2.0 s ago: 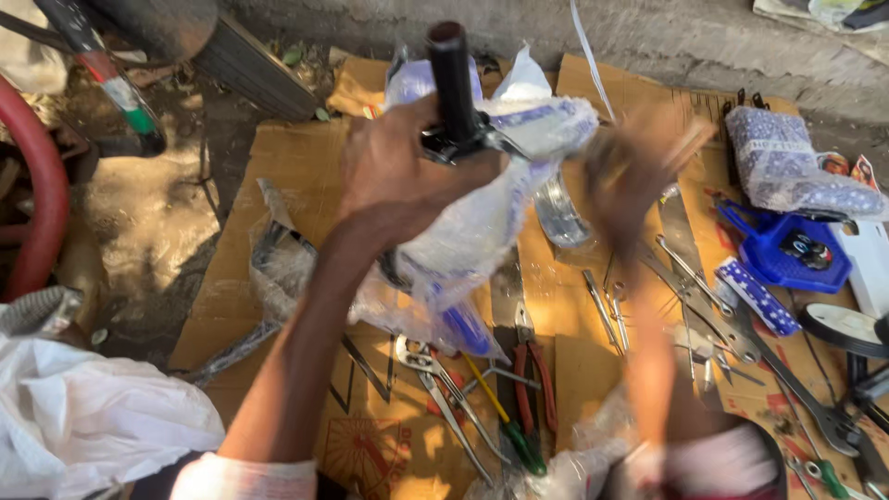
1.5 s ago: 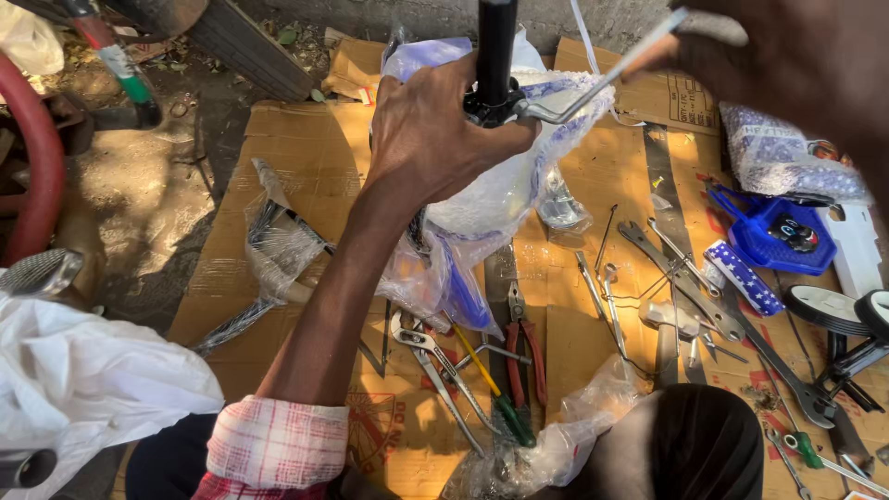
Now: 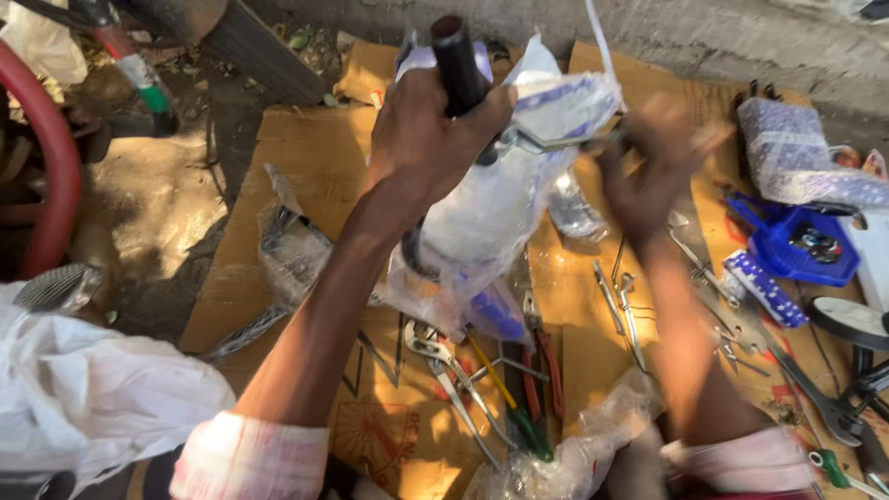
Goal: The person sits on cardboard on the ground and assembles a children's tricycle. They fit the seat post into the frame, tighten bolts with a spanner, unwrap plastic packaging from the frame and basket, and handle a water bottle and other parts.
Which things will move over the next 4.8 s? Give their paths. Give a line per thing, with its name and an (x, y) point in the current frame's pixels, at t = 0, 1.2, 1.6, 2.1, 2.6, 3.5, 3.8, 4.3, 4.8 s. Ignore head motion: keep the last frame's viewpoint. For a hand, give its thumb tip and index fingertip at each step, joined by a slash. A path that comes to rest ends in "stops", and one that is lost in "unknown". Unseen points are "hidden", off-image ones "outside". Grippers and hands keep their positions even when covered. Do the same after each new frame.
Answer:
plastic-wrapped seat with black post and backrest: (486, 208) (538, 200) (529, 193) (526, 191) (529, 177) (534, 181) (521, 186) (500, 196) (491, 193)
silver ring spanner: (572, 142) (647, 79) (601, 161) (626, 179) (666, 97) (611, 71) (620, 64) (598, 116) (564, 150)
left hand: (513, 98)/(479, 119) (559, 89)/(528, 108) (556, 96)/(530, 121) (537, 80)/(508, 103) (556, 73)/(527, 92) (560, 71)/(537, 69) (538, 80)/(512, 99) (525, 85)/(490, 98) (491, 90)/(470, 111)
right hand: (591, 129)/(614, 124) (711, 53)/(742, 45) (613, 171)/(620, 199) (648, 202)/(640, 193) (704, 99)/(713, 83) (670, 67)/(661, 51) (660, 48)/(668, 37) (595, 110)/(627, 130) (567, 139)/(574, 148)

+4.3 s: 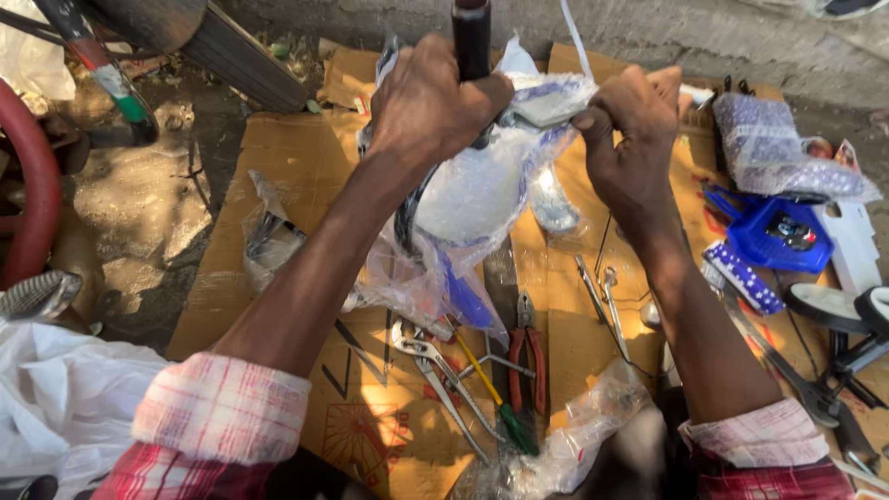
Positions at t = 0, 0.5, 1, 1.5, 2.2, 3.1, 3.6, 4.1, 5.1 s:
plastic-wrapped seat with black post and backrest: (472, 194) (457, 192) (460, 183) (605, 177) (679, 119) (692, 119) stops
silver ring spanner: (569, 115) (536, 149) (581, 267) (612, 308) stops
plastic-wrapped shiny blue mudguard: (553, 201) (553, 201) (553, 201) (553, 201) (553, 201) (488, 182) (401, 257) (411, 264) (426, 293)
curved blue mudguard: hidden hidden hidden hidden (429, 131) (429, 131) (424, 139) (383, 189) (386, 165)
blue basket in plastic wrap: (390, 64) (390, 64) (390, 64) (390, 64) (390, 64) (390, 64) (390, 64) (390, 64) (403, 155)
left hand: (496, 87)/(464, 100) (463, 92)/(445, 113) (484, 86)/(434, 122) (622, 258)/(615, 230) (399, 307)/(395, 277) (429, 279)/(391, 254) (449, 318)/(437, 307) (462, 312)/(445, 309) (461, 303)/(436, 300)
right hand: (566, 109)/(598, 129) (539, 138)/(548, 146) (537, 298)/(543, 296) (660, 245)/(622, 235) (711, 150)/(741, 119) (523, 253)/(536, 231) (445, 138)/(481, 97) (464, 218)/(442, 215) (456, 203)/(456, 207)

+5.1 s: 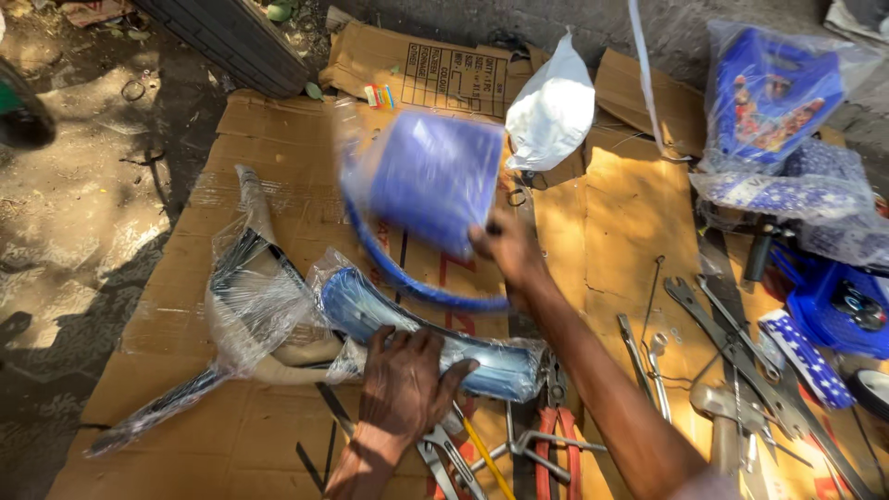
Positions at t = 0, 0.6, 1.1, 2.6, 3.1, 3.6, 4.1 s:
plastic-wrapped shiny blue mudguard: (433, 347) (337, 281) stops
blue basket in plastic wrap: (431, 181) (465, 301) (444, 301) (390, 269) stops
dark transparent water bottle: hidden hidden (493, 367) (494, 358) (520, 375) (498, 361) (532, 402)
clear plastic bag: hidden hidden (493, 367) (494, 355) (520, 367) (506, 358) (534, 394)
left hand: (472, 355)/(440, 344) (385, 292)/(370, 268) (343, 289)/(365, 269) (471, 352)/(511, 353) (497, 399)/(484, 332) (459, 349)/(502, 352) (502, 369)/(506, 355)
right hand: (472, 226)/(471, 229) (519, 403)/(510, 369) (503, 376)/(512, 353) (523, 424)/(581, 319) (576, 375)/(586, 345) (606, 358)/(607, 330) (589, 348)/(585, 345)

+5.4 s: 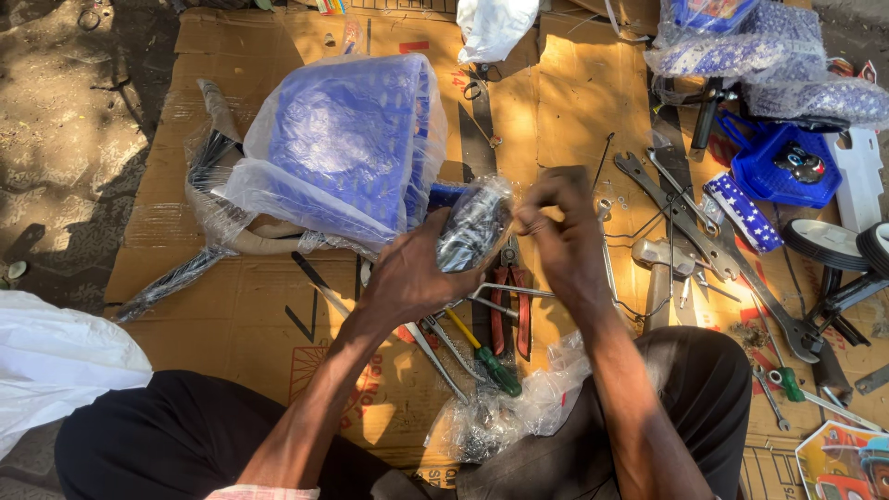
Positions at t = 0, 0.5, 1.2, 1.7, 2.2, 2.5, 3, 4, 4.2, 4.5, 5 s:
dark transparent water bottle: (472, 229) (476, 204) (480, 222) (505, 273) (483, 264) (468, 252) (468, 225) (542, 192) (563, 186) (534, 190) (550, 219)
clear plastic bag: (476, 222) (480, 199) (483, 215) (523, 265) (509, 241) (497, 229) (511, 218) (600, 141) (628, 140) (605, 122) (449, 143)
black plastic clamp: hidden hidden hidden hidden hidden hidden hidden hidden (569, 238) (568, 249) (561, 265)
left hand: (480, 279)/(458, 210) (485, 264)/(442, 192) (486, 276)/(458, 191) (482, 286)/(494, 246) (452, 266)/(455, 251) (454, 262)/(456, 247) (453, 220)/(431, 184) outside/(629, 6) outside/(547, 14) (548, 94)/(509, 81) (431, 112)/(448, 167)
right hand: (514, 215)/(520, 215) (476, 237)/(498, 213) (505, 229)/(506, 218) (594, 198)/(587, 189) (572, 204)/(567, 210) (612, 196)/(624, 187) (588, 212)/(581, 219) (573, 206)/(534, 198) (597, 196)/(550, 193) (604, 188)/(549, 179) (600, 193)/(560, 197)

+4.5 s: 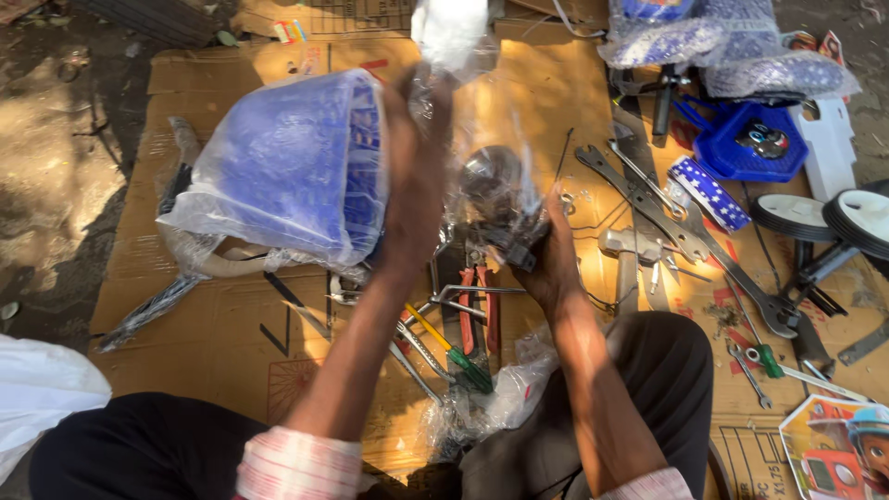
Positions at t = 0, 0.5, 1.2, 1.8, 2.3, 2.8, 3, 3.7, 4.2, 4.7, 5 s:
dark transparent water bottle: (497, 192) (518, 218) (511, 191) (417, 218) (429, 221) (427, 222) (430, 220) (511, 237) (439, 211) (435, 217) (429, 214)
clear plastic bag: (475, 125) (375, 156) (416, 398) (418, 344) stops
black bottle cap: hidden (535, 251) (538, 229) (487, 228) (485, 228) (528, 221) (527, 243) (531, 248) stops
black plastic clamp: (511, 246) (512, 262) (485, 259) stops
left hand: (462, 101)/(439, 92) (377, 127)/(405, 177) (429, 405)/(414, 366) (413, 227)/(382, 188) (413, 204)/(403, 191) (399, 204)/(398, 193) (398, 202)/(406, 193) (527, 292)/(510, 176) (446, 214)/(396, 165) (434, 210)/(390, 177) (416, 198)/(381, 175)
right hand: (563, 183)/(511, 179) (564, 188)/(526, 195) (572, 197)/(541, 200) (482, 253)/(494, 206) (470, 262)/(493, 200) (503, 234)/(530, 196) (510, 247)/(528, 221) (524, 223)/(496, 217) (587, 190)/(590, 185) (596, 204)/(594, 190) (626, 180)/(621, 171)

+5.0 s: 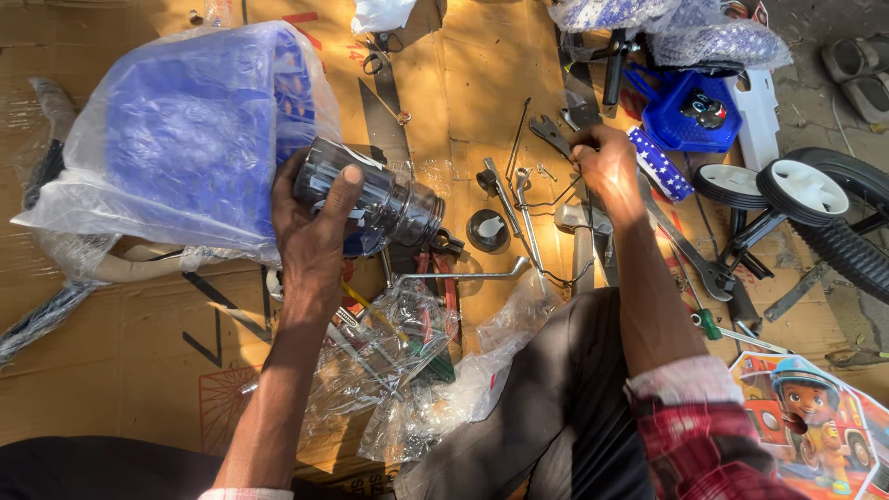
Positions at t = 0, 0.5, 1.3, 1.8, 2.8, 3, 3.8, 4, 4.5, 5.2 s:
plastic-wrapped shiny blue mudguard: (365, 222) (365, 222) (365, 222) (365, 222) (365, 222) (365, 222) (362, 217) (351, 214) (339, 204) (305, 262)
dark transparent water bottle: (369, 194) (368, 192) (368, 205) (371, 217) (519, 88) (578, 78) stops
black bottle cap: (486, 231) (480, 224) (439, 222) (433, 238) (561, 129) (608, 105) (594, 105) stops
black plastic clamp: (444, 244) (444, 244) (444, 244) (444, 244) (444, 244) (444, 244) (472, 200) (564, 130) (540, 130) (540, 130)
left hand: (354, 175)/(311, 147) (339, 175)/(329, 158) (361, 176)/(339, 167) (361, 176)/(346, 177) (383, 202)/(367, 172) (378, 206)/(377, 195) (390, 225)/(382, 207) (389, 224)/(365, 198) (374, 224)/(370, 210) (374, 245)/(375, 225)
right hand: (572, 149)/(567, 140) (480, 248)/(473, 197) (434, 251)/(444, 187) (429, 263)/(443, 198) (574, 114)/(551, 126) (613, 81)/(610, 99) (474, 216)/(471, 199) (552, 137)/(561, 134) (497, 160)/(498, 165) (411, 263)/(379, 221)

